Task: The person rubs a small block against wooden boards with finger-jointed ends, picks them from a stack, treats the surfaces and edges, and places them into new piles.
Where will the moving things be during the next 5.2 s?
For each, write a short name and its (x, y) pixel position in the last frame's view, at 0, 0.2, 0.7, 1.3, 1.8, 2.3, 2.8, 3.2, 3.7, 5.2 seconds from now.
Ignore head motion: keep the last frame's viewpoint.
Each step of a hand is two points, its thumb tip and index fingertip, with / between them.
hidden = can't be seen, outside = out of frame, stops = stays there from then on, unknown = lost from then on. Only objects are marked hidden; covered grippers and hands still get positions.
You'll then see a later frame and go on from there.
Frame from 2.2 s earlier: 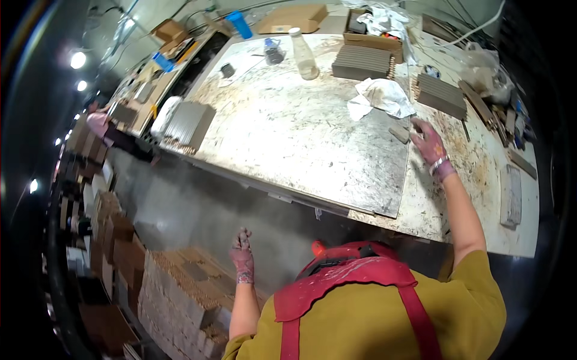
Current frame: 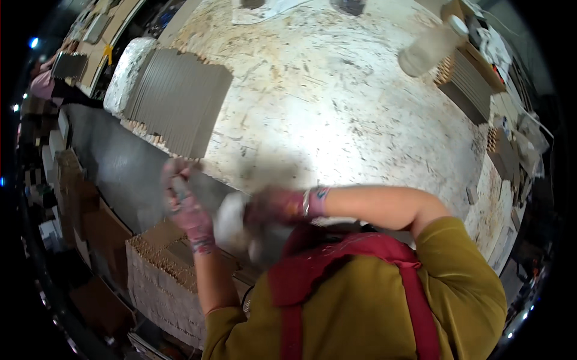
white cloth rag: (234, 225) (292, 160) (279, 209) (284, 127) stops
small grey scraper block: (472, 194) (472, 194) (472, 194) (472, 194) (472, 194) (472, 194) (472, 194) (472, 194) (472, 194) (473, 179)
stack of grey finger-jointed boards: (503, 153) (503, 153) (503, 153) (503, 153) (503, 153) (503, 153) (501, 148) (495, 152) (500, 163) (460, 126)
left hand: (184, 181)/(174, 165) (169, 219)/(152, 193) (271, 189)/(261, 152) (425, 109)/(445, 80) (436, 45)/(424, 28) (432, 50)/(425, 45) (490, 141)/(505, 123) (485, 155)/(499, 133) (485, 169)/(505, 149) (259, 107)/(253, 72)
right hand: (263, 208)/(248, 208) (328, 151)/(310, 144) (303, 200)/(295, 181) (456, 208)/(459, 194) (486, 102)/(484, 100) (473, 94)/(472, 93) (509, 169)/(514, 166) (509, 153)/(508, 147) (517, 174)/(518, 162) (462, 180)/(475, 169)

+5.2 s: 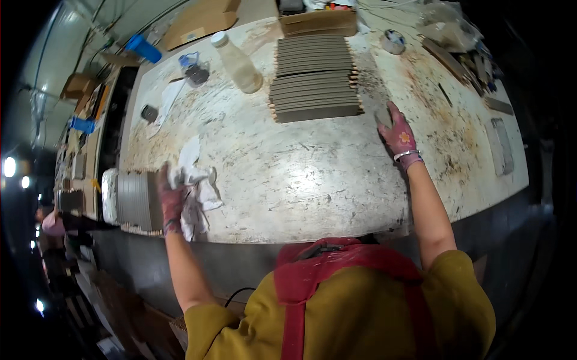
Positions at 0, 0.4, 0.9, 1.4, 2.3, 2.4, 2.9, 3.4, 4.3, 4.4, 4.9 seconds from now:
small grey scraper block: (383, 115) (295, 142) (182, 147) (151, 118) (140, 111) (142, 110) (147, 111) (143, 112) (139, 111) (140, 115) (144, 111)
thin metal putty blade: hidden hidden (119, 140) (141, 116) (132, 118) (132, 117) (129, 118) (136, 115) hidden hidden hidden
left hand: (177, 187)/(162, 168) (138, 186)/(139, 177) (126, 143)/(123, 135) (142, 120)/(141, 118) (131, 118)/(131, 120) (131, 121)/(131, 123) (131, 128)/(133, 127) (140, 128)/(142, 124) (141, 120)/(137, 119) (141, 121)/(136, 121) (138, 116)/(135, 113)
right hand: (374, 125)/(383, 104) (317, 143)/(296, 134) (188, 141)/(191, 137) (158, 111)/(157, 114) (152, 106)/(144, 107) (150, 109)/(149, 106) (152, 103)/(151, 109) (150, 103)/(146, 110) (141, 113)/(146, 105) (144, 114)/(149, 110) (147, 111)/(151, 106)

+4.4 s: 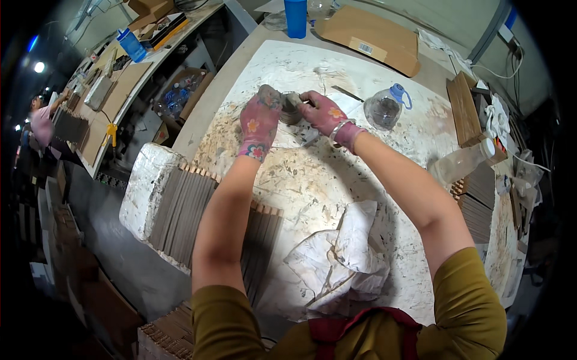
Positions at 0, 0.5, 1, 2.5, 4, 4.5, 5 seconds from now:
small grey scraper block: (295, 101) (300, 98) (302, 99) (459, 275) (320, 94) (315, 95) (346, 129)
thin metal putty blade: hidden hidden hidden (378, 149) (278, 97) stops
left hand: (278, 106)/(269, 100) (285, 98)/(281, 89) (279, 100)/(272, 96) (429, 206)/(423, 209) (294, 116)/(285, 100) (302, 118)/(284, 101) (298, 123)/(281, 102)
right hand: (298, 103)/(300, 100) (302, 102)/(304, 97) (306, 108)/(302, 93) (467, 280)/(460, 269) (325, 100)/(321, 86) (320, 94)/(315, 93) (353, 131)/(344, 121)

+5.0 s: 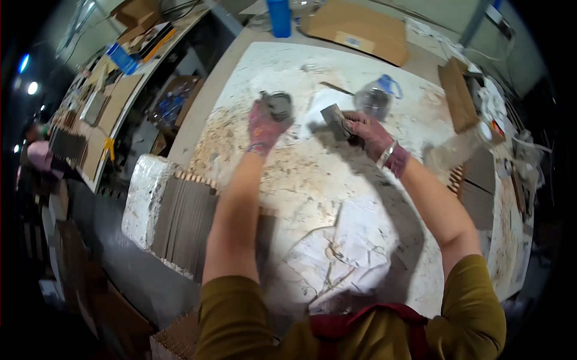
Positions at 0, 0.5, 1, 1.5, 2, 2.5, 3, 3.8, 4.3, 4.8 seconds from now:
white cloth rag: (341, 252) (341, 252) (341, 252) (341, 252) (341, 252) (341, 252) (341, 252) (341, 252) (433, 274) (468, 259)
small grey scraper block: (336, 122) (442, 245) (470, 282) (469, 262) (464, 282) (451, 266) (443, 238) (480, 259) (470, 249) (433, 288)
small cup of grey putty: (279, 106) (290, 109) stops
grey finger-jointed board: hidden (475, 225) (472, 241) (455, 265) (453, 264) (439, 263) (439, 261) (450, 264) (443, 260) (442, 262)
left hand: (289, 121)/(271, 101) (394, 199)/(409, 181) (449, 256)/(467, 235) (443, 274)/(458, 254) (444, 275)/(458, 257) (437, 297)/(449, 277) (439, 299)/(450, 278) (429, 283)/(440, 262) (427, 255)/(439, 239) (454, 241)/(466, 229)
right hand: (343, 124)/(334, 115) (450, 251)/(440, 238) (476, 288)/(470, 276) (473, 267)/(471, 257) (465, 286)/(466, 279) (453, 276)/(456, 263) (446, 247)/(445, 235) (480, 262)/(484, 256) (474, 256)/(473, 248) (432, 296)/(434, 282)

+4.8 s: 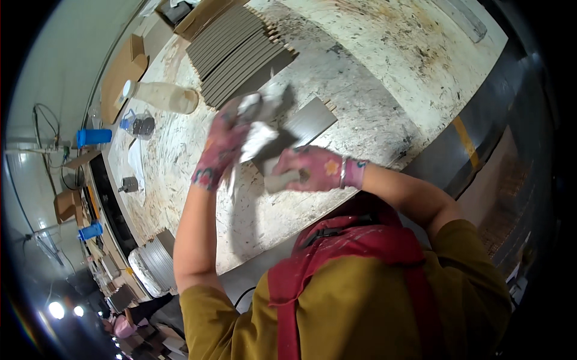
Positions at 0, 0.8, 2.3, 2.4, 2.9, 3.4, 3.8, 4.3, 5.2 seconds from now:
white cloth rag: (259, 130) (272, 100) (197, 195) (197, 195) (197, 195) (197, 195) (197, 195) (197, 195) (226, 185)
small grey scraper block: (280, 181) (270, 181) (335, 99) (339, 114) (328, 97) (279, 185) (378, 141) (270, 184) (325, 103)
grey finger-jointed board: (298, 133) (294, 134) (306, 133) (305, 135) (304, 139) (313, 147) (309, 150) (312, 147) (304, 153)
left hand: (248, 126)/(254, 97) (268, 128)/(275, 108) (301, 165)/(294, 137) (300, 165)/(294, 138) (282, 151)/(282, 131) (287, 145)/(280, 138) (281, 148)/(285, 140) (348, 193)/(346, 170) (255, 167)/(233, 153)
right hand: (288, 189)/(277, 174) (275, 189)/(267, 175) (337, 108)/(336, 91) (343, 122)/(342, 106) (333, 103)/(334, 87) (293, 191)/(277, 184) (391, 153)/(381, 137) (287, 187)/(269, 180) (337, 98)/(327, 95)

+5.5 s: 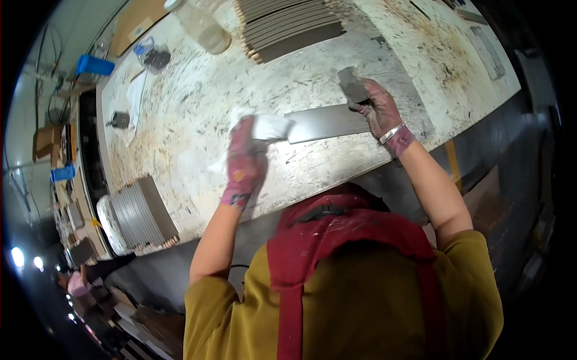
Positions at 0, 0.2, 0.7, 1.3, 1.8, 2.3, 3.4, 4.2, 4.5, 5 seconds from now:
white cloth rag: (261, 133) (342, 132) (368, 124) (393, 113) (380, 95) (380, 104) (250, 90) stops
small grey scraper block: (352, 85) (346, 84) (370, 78) (276, 159) (276, 151) (272, 157) (397, 110) (327, 95) (375, 85) (333, 94)
grey finger-jointed board: (328, 123) (324, 123) (327, 119) (346, 131) (349, 130) (343, 127) (331, 90) (326, 122) (326, 122) hidden
grey finger-jointed board: hidden hidden hidden hidden hidden hidden (301, 47) (301, 47) (300, 39) (308, 131)
left hand: (259, 144)/(254, 117) (332, 148)/(346, 123) (342, 151)/(363, 129) (353, 127)/(372, 115) (368, 110)/(377, 96) (361, 114)/(376, 104) (312, 103)/(316, 78) (216, 121)/(214, 95) (278, 76)/(291, 43) (291, 135)/(278, 104)
right hand: (365, 84)/(357, 79) (360, 82)/(350, 80) (388, 80)/(375, 75) (283, 172)/(271, 152) (283, 161)/(275, 144) (279, 169)/(270, 149) (408, 118)/(398, 100) (336, 102)/(330, 89) (389, 86)/(374, 76) (348, 92)/(332, 83)

